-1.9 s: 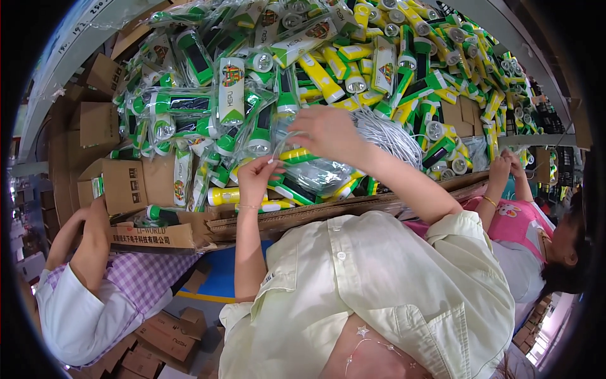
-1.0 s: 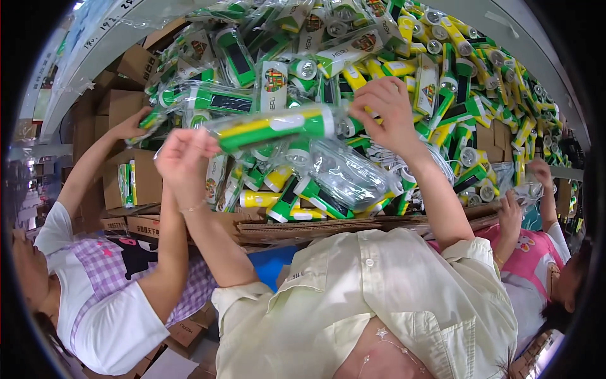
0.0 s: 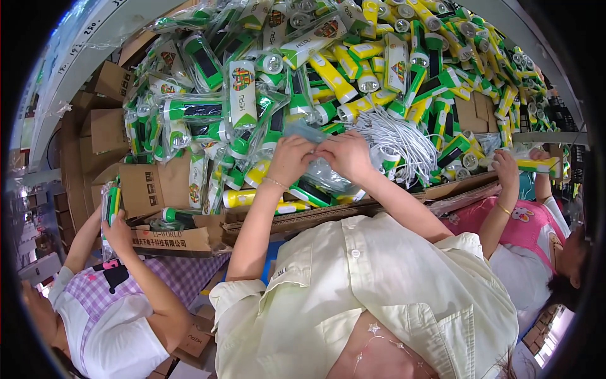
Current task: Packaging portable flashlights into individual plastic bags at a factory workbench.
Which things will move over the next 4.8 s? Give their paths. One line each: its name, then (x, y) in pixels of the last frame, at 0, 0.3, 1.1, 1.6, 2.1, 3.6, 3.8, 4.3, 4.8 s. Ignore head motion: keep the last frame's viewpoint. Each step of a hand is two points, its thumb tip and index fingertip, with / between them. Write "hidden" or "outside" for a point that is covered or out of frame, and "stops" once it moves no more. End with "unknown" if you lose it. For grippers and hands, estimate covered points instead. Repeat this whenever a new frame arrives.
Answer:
green and yellow flashlight: (332, 77) (332, 77) (332, 77) (329, 71) (374, 118) (328, 154) (323, 154) (319, 157) (321, 152)
clear plastic bag: (324, 165) (335, 166) (324, 171) (326, 169) (336, 163) (332, 158) (327, 157) (319, 159) (320, 153)
white charging cable: hidden hidden hidden hidden hidden (414, 93) (331, 128) hidden hidden
left hand: (312, 155)/(316, 146) (328, 160)/(326, 154) (299, 175)/(294, 172) (286, 172)/(279, 177) (298, 162)/(294, 176) (292, 160)/(293, 164) (293, 159)/(294, 163) (292, 164)/(294, 159) (280, 167)/(282, 167)
right hand: (321, 154)/(323, 150) (338, 152)/(338, 150) (361, 170)/(358, 169) (328, 86)/(336, 64) (348, 139)/(338, 112) (417, 112)/(419, 112) (375, 126)/(367, 117) (344, 140)/(343, 138) (285, 166)/(284, 157)

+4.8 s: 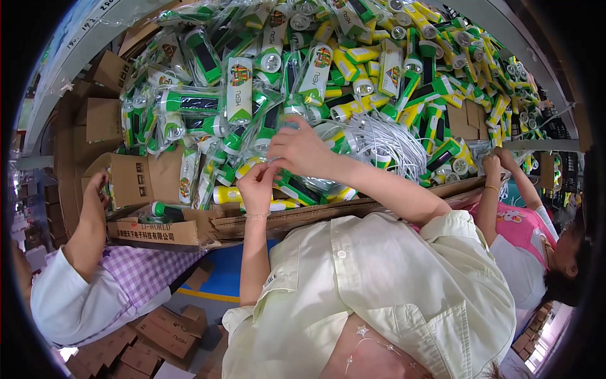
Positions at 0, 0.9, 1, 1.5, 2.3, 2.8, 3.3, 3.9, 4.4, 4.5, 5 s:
green and yellow flashlight: (312, 152) (107, 102) (122, 118) (125, 124) stops
clear plastic bag: (311, 153) (106, 104) (122, 119) (125, 124) stops
green and yellow flashlight: (364, 54) (364, 54) (364, 54) (364, 54) (364, 54) (363, 56) (368, 57) (321, 147) (314, 159) (316, 158) (312, 161)
clear plastic bag: hidden (303, 158) (303, 158) (318, 165) (311, 161) (304, 169) (314, 149) (320, 158) (314, 162) stops
white charging cable: hidden hidden hidden hidden hidden hidden hidden hidden hidden (363, 136) (306, 131)
left hand: (271, 166)/(273, 165) (90, 120)/(89, 120) (114, 108)/(109, 106) (307, 151)/(311, 142) (299, 171)/(292, 167) (254, 170)/(252, 168) (270, 160)/(269, 173) (281, 169)/(282, 156) (274, 169)/(277, 164) (275, 166)/(278, 162) (280, 163)/(281, 162)
right hand: (276, 164)/(276, 155) (307, 153)/(310, 141) (310, 151)/(313, 140) (317, 150)/(317, 145) (343, 176)/(333, 171) (366, 71)/(365, 61) (364, 73)/(371, 53) (317, 162)/(305, 145) (341, 142)/(350, 135) (363, 137)/(373, 133) (334, 126)/(326, 124)

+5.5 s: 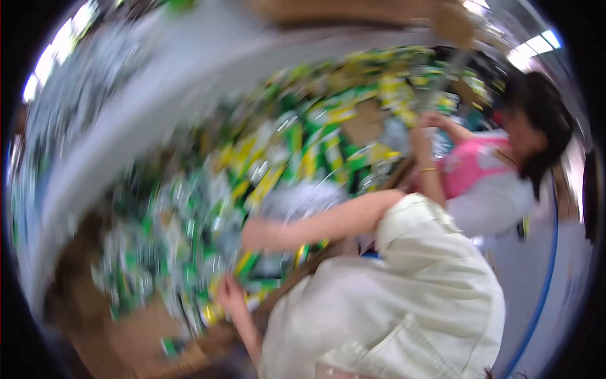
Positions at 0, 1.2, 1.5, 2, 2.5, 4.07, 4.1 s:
green and yellow flashlight: (248, 261) (236, 273) (233, 277) (108, 250) (102, 265) hidden hidden
clear plastic bag: (248, 262) (241, 267) (234, 275) (106, 251) (100, 266) hidden hidden
clear plastic bag: hidden hidden hidden hidden (249, 253) (263, 256) (264, 256)
left hand: (226, 277)/(234, 284) (226, 280)/(229, 278) (204, 290)/(207, 291) (85, 273)/(87, 273) (84, 297)/(84, 292) (252, 262)/(248, 257) (253, 262)/(249, 257)
right hand: (260, 245)/(259, 242) (227, 281)/(227, 275) (229, 260)/(228, 256) (250, 228)/(242, 217) (267, 245)/(260, 239) (258, 251)/(253, 247) (260, 253)/(254, 249)

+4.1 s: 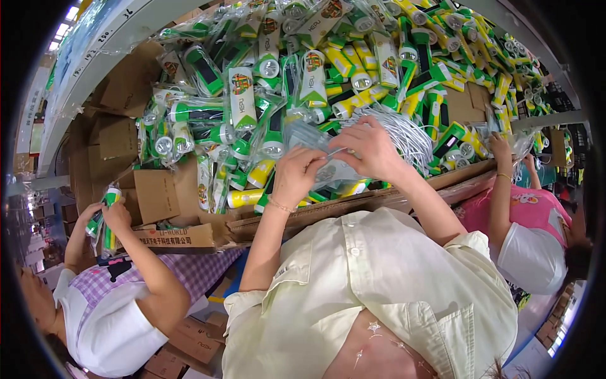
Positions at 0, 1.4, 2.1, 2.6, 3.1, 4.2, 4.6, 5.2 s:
green and yellow flashlight: (339, 63) (337, 69) (323, 154) (338, 155) (318, 160) (313, 155) (311, 152) (275, 150)
clear plastic bag: (330, 165) (324, 171) (326, 164) (329, 164) (319, 164) (315, 158) (310, 154) (273, 151)
left hand: (325, 162)/(323, 155) (284, 171)/(278, 171) (295, 164)/(293, 166) (291, 168)/(289, 167) (283, 163)/(280, 166) (282, 162)/(281, 163) (276, 167)/(278, 162) (235, 155)/(237, 156)
right hand: (338, 157)/(336, 149) (343, 64)/(327, 63) (328, 167)/(311, 148) (324, 166)/(298, 143) (350, 136)/(346, 111) (339, 144)/(338, 142) (286, 160)/(287, 151) (301, 133)/(300, 128)

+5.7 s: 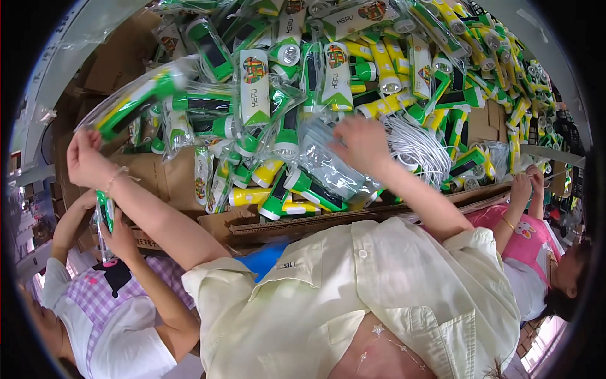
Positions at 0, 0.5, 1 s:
green and yellow flashlight: (140, 100) (150, 139) (150, 139)
clear plastic bag: (137, 99) (150, 139) (150, 139)
clear plastic bag: hidden (330, 158) (353, 169)
left hand: (84, 129)/(84, 127) (271, 127)/(272, 111) (349, 169)/(347, 162)
right hand: (334, 140)/(339, 132) (346, 157)/(349, 153) (364, 164)/(363, 163)

